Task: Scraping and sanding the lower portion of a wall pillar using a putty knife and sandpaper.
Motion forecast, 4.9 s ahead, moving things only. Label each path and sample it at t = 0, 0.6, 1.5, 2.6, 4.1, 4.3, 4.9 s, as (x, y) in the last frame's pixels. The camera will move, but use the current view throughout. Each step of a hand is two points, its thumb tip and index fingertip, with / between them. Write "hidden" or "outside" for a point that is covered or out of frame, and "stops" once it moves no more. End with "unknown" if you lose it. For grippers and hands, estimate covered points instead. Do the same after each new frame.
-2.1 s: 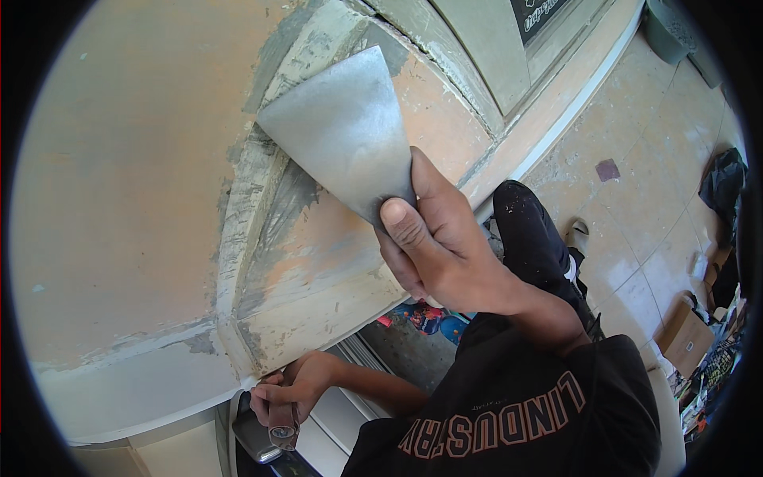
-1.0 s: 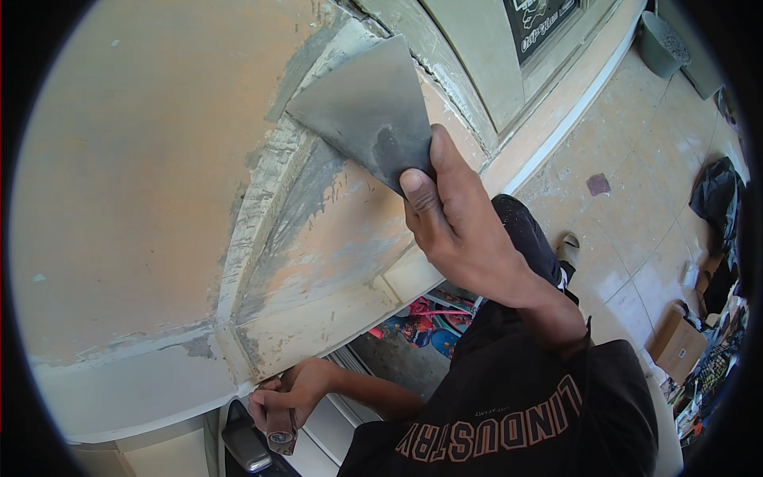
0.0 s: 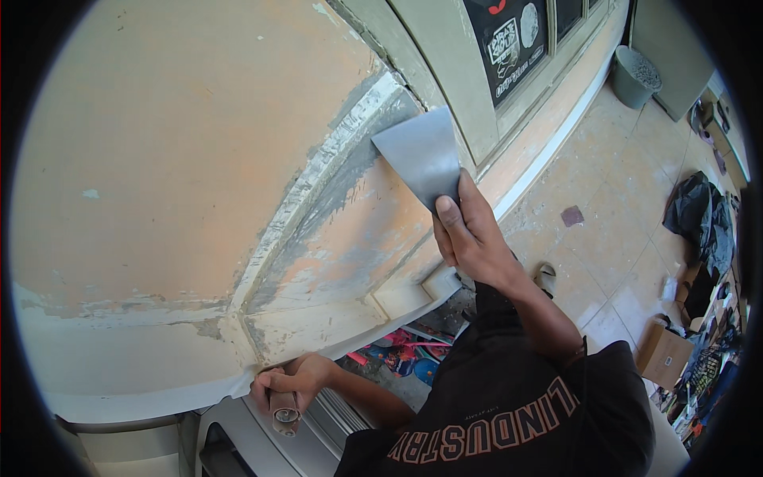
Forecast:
metal putty knife with cream handle: (430, 174) (436, 160) (393, 164) (406, 148) (386, 173) (383, 166) (384, 176)
rolled reddish sandpaper: (285, 409) (290, 419) (290, 423) (288, 425) (295, 421) (297, 411) (300, 405)
right hand: (439, 195)/(437, 204) (459, 211)/(440, 159) (410, 204)/(387, 154) (414, 178)/(412, 117) (405, 198)/(381, 135) (398, 196)/(381, 133) (406, 204)/(391, 143)

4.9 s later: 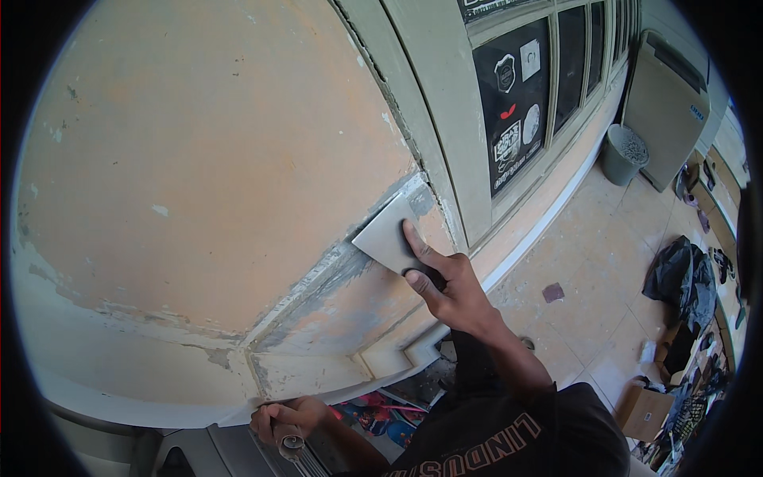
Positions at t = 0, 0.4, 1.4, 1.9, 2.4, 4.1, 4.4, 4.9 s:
metal putty knife with cream handle: (397, 249) (444, 250) (452, 231) (456, 224) (455, 226) (438, 216) (449, 207) (434, 214)
rolled reddish sandpaper: (288, 438) (294, 448) (355, 343) (359, 340) (365, 336) (360, 338) (362, 334) (356, 339)
left hand: (264, 409)/(265, 408) (266, 418)/(265, 413) (360, 309)/(339, 282) (361, 307)/(357, 295) (370, 302)/(361, 288) (367, 306)/(353, 282) (365, 301)/(354, 284) (362, 300)/(350, 285)
right hand: (411, 275)/(406, 223) (451, 273)/(456, 210) (454, 237)/(442, 220) (460, 230)/(450, 222) (455, 229)/(448, 226) (433, 227)/(448, 227) (444, 220)/(462, 221) (435, 225)/(454, 229)

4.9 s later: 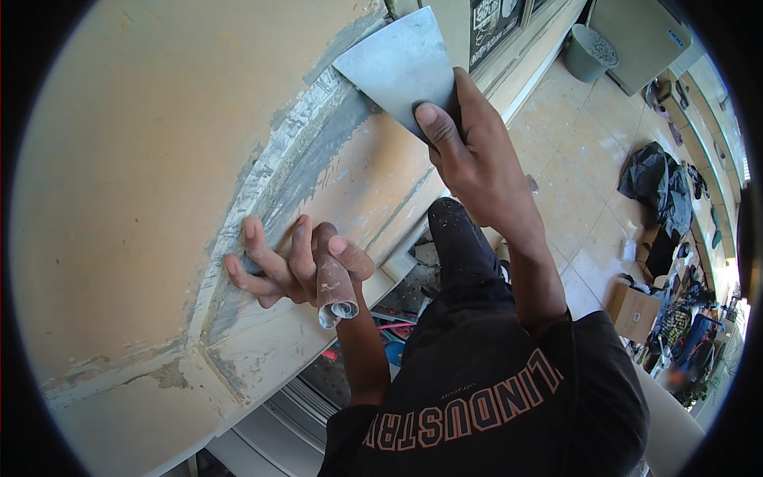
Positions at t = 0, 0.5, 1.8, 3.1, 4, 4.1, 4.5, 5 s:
metal putty knife with cream handle: (414, 93) (397, 98) (467, 72) (347, 294) (292, 303) (291, 306) (277, 289) (273, 287)
rolled reddish sandpaper: (335, 292) (334, 285) (348, 264) (328, 427) (317, 336) (319, 336) (309, 313) (300, 309)
left hand: (330, 236)/(309, 218) (333, 233)/(313, 219) (328, 226)/(318, 214) (298, 393)/(279, 376) (328, 326)/(333, 313) (329, 324)/(332, 316) (314, 297)/(308, 291) (307, 296)/(302, 289)
right hand: (421, 107)/(443, 112) (402, 109)/(400, 112) (511, 126)/(485, 79) (358, 329)/(335, 249) (248, 288)/(259, 268) (247, 292)/(255, 276) (235, 287)/(251, 262) (234, 280)/(254, 259)

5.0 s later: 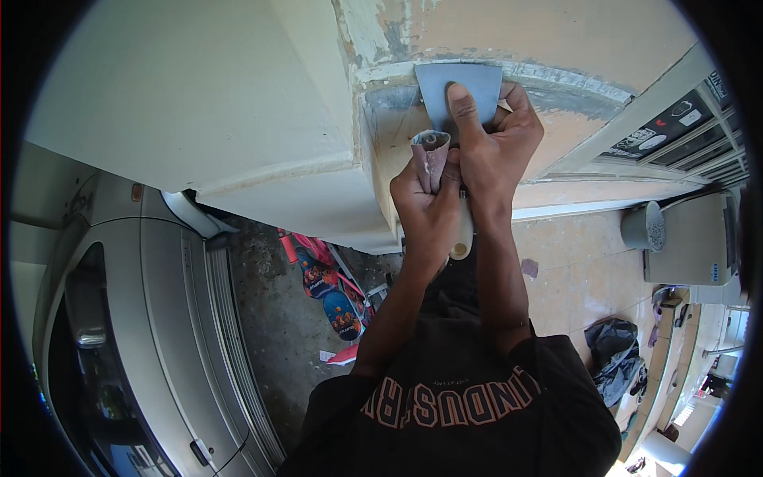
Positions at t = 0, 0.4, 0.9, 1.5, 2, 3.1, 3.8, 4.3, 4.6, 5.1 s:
metal putty knife with cream handle: (451, 123) (452, 122) (446, 124) (443, 126) (440, 112) (443, 107) (451, 115) (477, 151) (469, 131) (486, 139)
rolled reddish sandpaper: (430, 160) (431, 156) (422, 160) (421, 163) (417, 149) (422, 141) (428, 148) (439, 162) (436, 152) (452, 148)
left hand: (455, 155)/(452, 149) (454, 157)/(452, 149) (448, 155)/(447, 149) (446, 156)/(446, 150) (438, 148)/(438, 139) (442, 139)/(442, 132) (452, 144)/(453, 144) (473, 163)/(465, 146) (469, 149)/(457, 133) (486, 147)/(480, 144)
right hand: (457, 85)/(472, 94) (456, 91)/(470, 99) (446, 93)/(467, 97) (447, 94)/(462, 100) (444, 81)/(461, 92) (449, 71)/(467, 83) (457, 74)/(473, 80) (488, 103)/(488, 96) (479, 93)/(482, 87) (489, 95)/(479, 97)

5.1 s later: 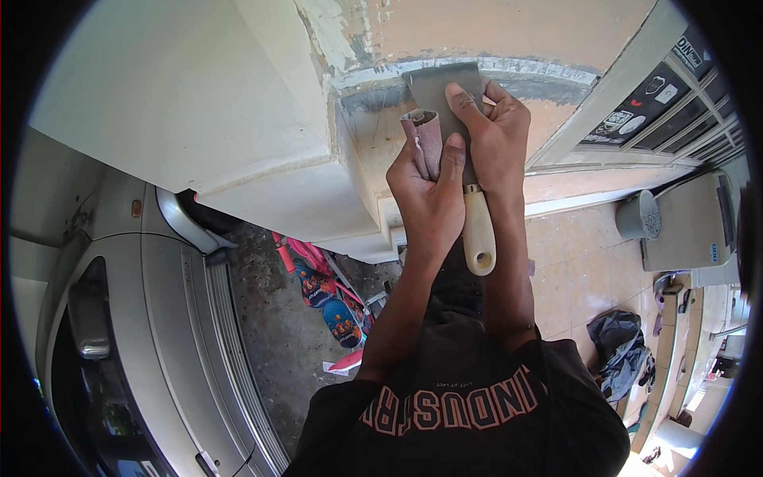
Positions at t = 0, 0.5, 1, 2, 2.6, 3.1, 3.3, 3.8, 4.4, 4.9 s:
metal putty knife with cream handle: (455, 131) (449, 124) (455, 126) (471, 117) (512, 134) (523, 116) (535, 125) (534, 134) stops
rolled reddish sandpaper: (424, 142) (424, 141) (428, 143) (455, 139) (484, 148) (500, 136) (506, 138) (494, 136) (476, 104) (485, 107)
left hand: (455, 138)/(450, 137) (455, 135)/(451, 131) (461, 136)/(457, 134) (479, 135)/(477, 137) (510, 145)/(505, 145) (522, 129)/(512, 148) (534, 134)/(529, 132) (535, 134)/(524, 140) (516, 103)/(509, 117) (528, 109)/(522, 127)
right hand: (453, 90)/(447, 94) (453, 89)/(451, 84) (462, 90)/(453, 87) (481, 90)/(475, 96) (523, 105)/(515, 97) (539, 89)/(531, 91) (548, 131)/(546, 119) (545, 269)/(565, 181) (535, 216)/(548, 217) (533, 209)/(541, 213)

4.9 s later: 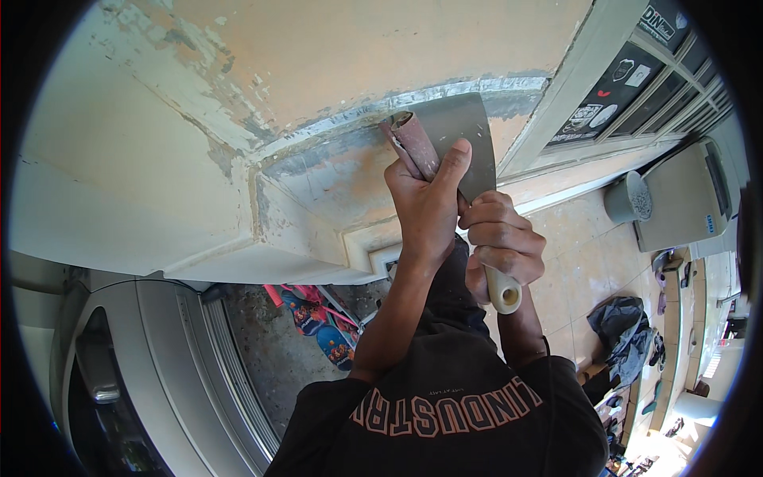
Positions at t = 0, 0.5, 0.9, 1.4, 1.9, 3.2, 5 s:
metal putty knife with cream handle: (476, 169) (475, 166) (455, 170) (449, 175) (422, 181) (401, 183) (411, 186)
rolled reddish sandpaper: (412, 144) (413, 146) (397, 152) (381, 155) (355, 162) (332, 169) (339, 155)
left hand: (461, 138)/(458, 158) (458, 141)/(455, 158) (447, 139)/(441, 154) (431, 144)/(423, 177) (407, 149)/(398, 161) (384, 144)/(374, 150) (388, 144)/(378, 162)
right hand: (471, 256)/(485, 254) (462, 249)/(474, 249) (447, 244)/(462, 253) (443, 264)/(462, 270) (423, 294)/(435, 275) (396, 278)/(408, 274) (393, 297)/(416, 279)

